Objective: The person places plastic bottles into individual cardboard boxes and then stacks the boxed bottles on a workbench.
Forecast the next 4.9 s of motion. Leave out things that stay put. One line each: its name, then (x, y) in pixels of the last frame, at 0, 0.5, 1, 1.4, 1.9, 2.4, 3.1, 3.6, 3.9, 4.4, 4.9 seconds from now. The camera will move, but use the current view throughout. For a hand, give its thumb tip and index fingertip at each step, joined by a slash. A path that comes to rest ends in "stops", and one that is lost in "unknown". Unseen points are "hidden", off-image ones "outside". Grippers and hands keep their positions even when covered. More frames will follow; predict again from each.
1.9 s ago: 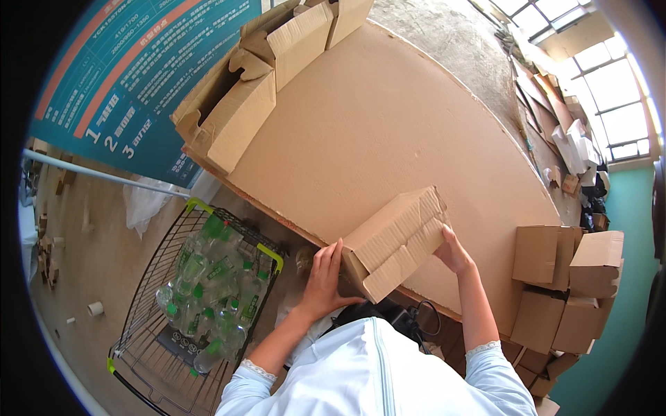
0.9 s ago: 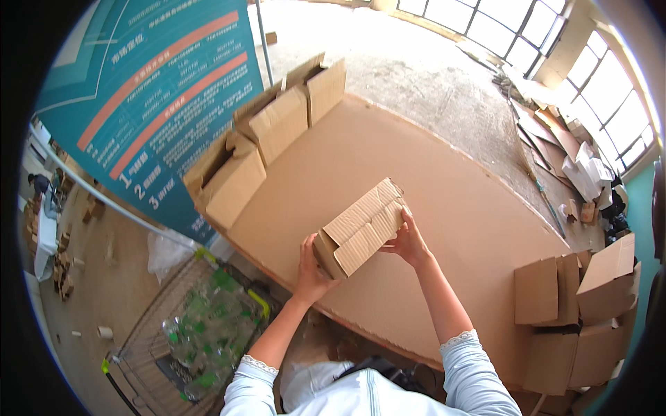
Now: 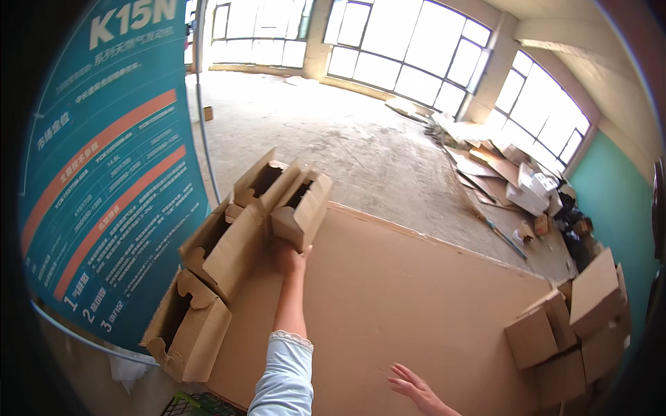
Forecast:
large brown cardboard box: (597, 295) (597, 295) (592, 300) (606, 273) (401, 372) (364, 371) (406, 376) (432, 409) (409, 412) (415, 406) (419, 398)
clear plastic bottle with green cap: hidden hidden hidden hidden hidden outside outside outside (414, 414) (417, 407) (417, 407)
left hand: (308, 250)/(272, 235) (345, 380)/(323, 357) (376, 413)/(369, 397) outside outside outside outside outside outside/(398, 403) (410, 411)/(407, 401) outside
right hand: (400, 379)/(397, 362) (502, 396)/(513, 379) (603, 281)/(611, 270) (610, 279)/(607, 287) outside (421, 415)/(425, 409) outside outside outside outside outside/(474, 415)

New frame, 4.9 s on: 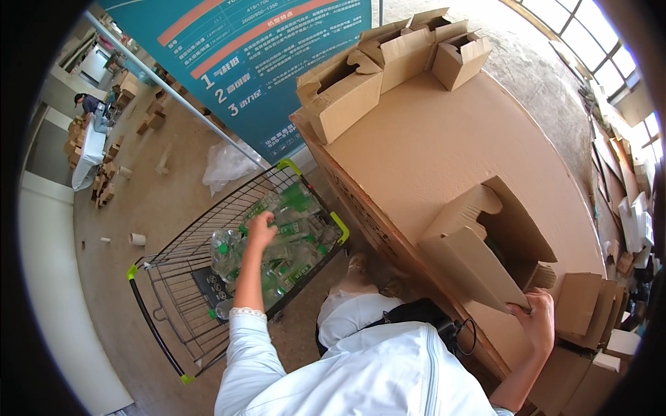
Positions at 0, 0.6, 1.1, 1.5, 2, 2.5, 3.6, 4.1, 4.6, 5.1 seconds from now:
large brown cardboard box: (489, 246) (491, 246) (493, 251) (495, 258) (497, 246) (495, 250) (483, 249) (439, 133) (416, 82) (424, 84)
clear plastic bottle with green cap: hidden (286, 230) (260, 179) (526, 260) (500, 261) hidden hidden hidden hidden hidden
left hand: (275, 228)/(272, 217) (289, 243)/(284, 220) (271, 189)/(256, 171) (501, 276)/(525, 237) (489, 273)/(496, 249) (456, 236)/(462, 181) (435, 248)/(495, 219) (423, 163)/(429, 102) (415, 109)/(398, 62) (416, 97)/(398, 61)
right hand: (508, 307)/(517, 301) (497, 311)/(501, 307) (488, 314)/(491, 301) (490, 315)/(494, 307) (502, 325)/(515, 319) (502, 284)/(529, 272) (465, 286)/(473, 279) (455, 161)/(468, 145) (427, 116)/(443, 97) (461, 247)/(467, 232)

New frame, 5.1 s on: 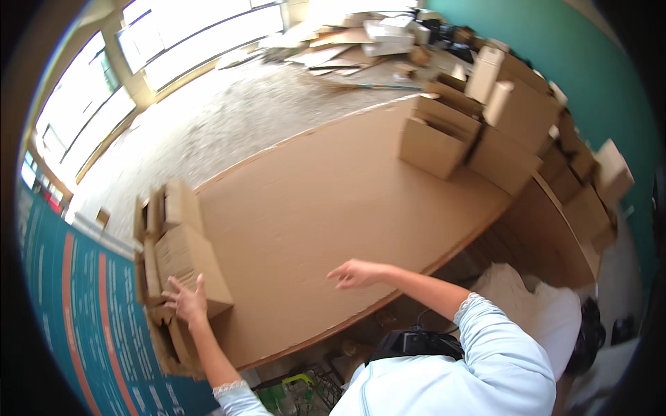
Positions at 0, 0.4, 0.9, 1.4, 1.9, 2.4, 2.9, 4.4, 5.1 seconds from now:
small brown cardboard box: (435, 144) (435, 147) (397, 169) (320, 263) (324, 267) (336, 283) (362, 278) (351, 298) (347, 295)
clear plastic bottle with green cap: hidden hidden hidden hidden outside outside (322, 307) (351, 299) hidden
left hand: (201, 279)/(167, 278) (213, 295)/(188, 283) (295, 369)/(277, 364) outside outside outside (358, 314)/(304, 286) (354, 339)/(353, 333) (342, 322)/(325, 306)
right hand: (338, 286)/(327, 274) (446, 167)/(450, 149) (402, 182)/(405, 179) (342, 266)/(352, 255) (360, 273)/(351, 267) (376, 291)/(375, 289) (398, 283)/(393, 279) (402, 286)/(384, 262) (373, 283)/(354, 263)

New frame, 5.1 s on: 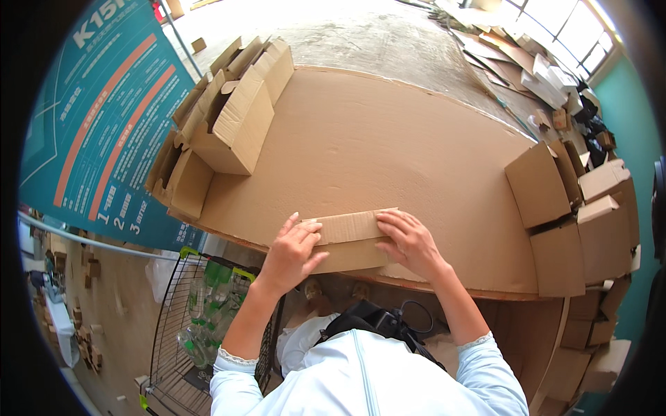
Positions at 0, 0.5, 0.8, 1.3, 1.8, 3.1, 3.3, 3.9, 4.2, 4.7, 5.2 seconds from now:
small brown cardboard box: (349, 241) (342, 221) (253, 211) (205, 187) (214, 191) (208, 199) stops
medium brown cardboard box: (542, 183) (542, 183) (542, 183) (542, 183) (542, 183) (339, 198) (359, 196) (359, 193) (349, 201) (371, 234) (365, 231)
clear plastic bottle with green cap: hidden hidden hidden hidden hidden hidden hidden (239, 363) (200, 360) (307, 199) (382, 235)
left hand: (325, 260)/(323, 234) (324, 261)/(319, 209) (258, 246)/(229, 204) (218, 219)/(183, 198) (208, 210)/(182, 195) (243, 312)/(229, 304) (207, 347)/(199, 344) (256, 388)/(240, 376) (219, 368)/(203, 365) (360, 243)/(327, 171) (352, 261)/(361, 223)
right hand: (378, 251)/(379, 220) (381, 237)/(368, 195) (293, 201)/(266, 173) (246, 204)/(223, 182) (437, 229)/(446, 206) (383, 215)/(394, 214) (404, 200)/(404, 192) (405, 200)/(405, 196) (409, 220)/(403, 210) (401, 274)/(413, 271) (388, 278)/(403, 275)

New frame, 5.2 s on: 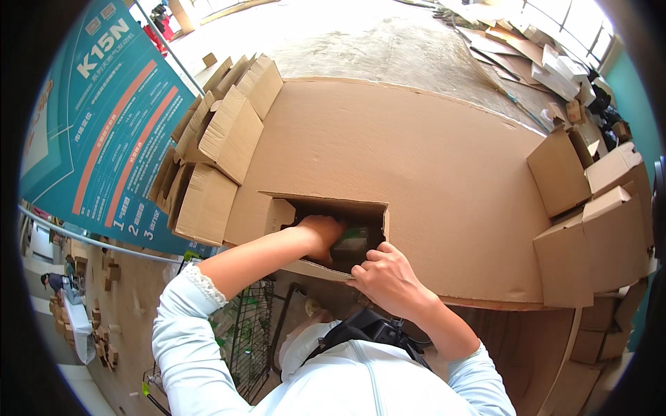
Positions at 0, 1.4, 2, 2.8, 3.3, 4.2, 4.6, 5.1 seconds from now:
medium brown cardboard box: (327, 235) (361, 222) (377, 220) (309, 237) (331, 235) (294, 226) (301, 233) (311, 232)
clear plastic bottle with green cap: (349, 239) hidden hidden (330, 233) hidden hidden hidden hidden
clear plastic bottle with green cap: hidden (211, 350) (194, 359) (206, 186) (335, 243) (325, 224) hidden hidden
left hand: (326, 264)/(338, 227) (219, 354)/(204, 348) (192, 353)/(190, 359) (207, 208)/(220, 150) (331, 261)/(344, 237) (292, 244)/(261, 190) (301, 256)/(298, 208) (296, 266)/(323, 206)
right hand: (351, 282)/(367, 280) (425, 251)/(427, 243) (440, 252)/(439, 231) (369, 272)/(374, 259) (361, 276)/(371, 273) (369, 257)/(410, 208) (377, 245)/(376, 229) (404, 259)/(415, 234)

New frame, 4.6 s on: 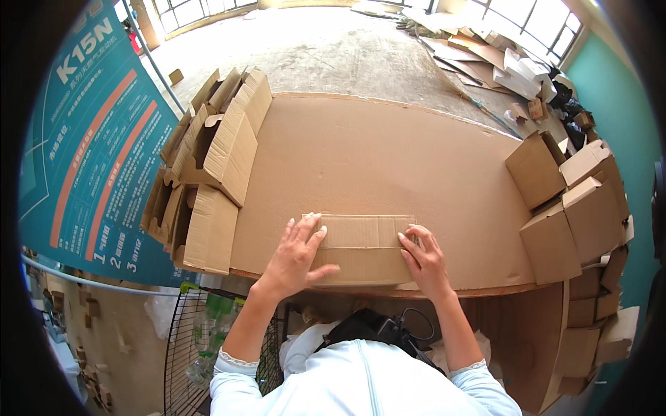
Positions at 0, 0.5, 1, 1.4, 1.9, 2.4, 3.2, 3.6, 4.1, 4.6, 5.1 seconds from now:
medium brown cardboard box: (360, 249) (367, 247) (357, 230) (334, 216) (300, 135) (281, 104) stops
brown cardboard box with notched flaps: (593, 218) (593, 218) (593, 218) (593, 218) (593, 218) (593, 218) (593, 218) (593, 218) (581, 196) (365, 229) (352, 227)
left hand: (333, 273)/(326, 226) (324, 284)/(349, 222) (335, 285)/(328, 214) (331, 287)/(287, 238) (319, 195)/(270, 177) (301, 196)/(284, 175) (308, 277)/(304, 260) (351, 260)/(349, 242) (349, 283)/(343, 268) (257, 359)/(250, 353) (238, 370)/(229, 367)
right hand: (403, 252)/(401, 238) (426, 261)/(428, 239) (391, 261)/(387, 252) (380, 234)/(373, 219) (333, 156)/(339, 133) (291, 146)/(309, 121) (407, 263)/(405, 239) (609, 214)/(626, 205) (584, 226)/(583, 223) (399, 215)/(391, 209) (374, 239)/(362, 235)

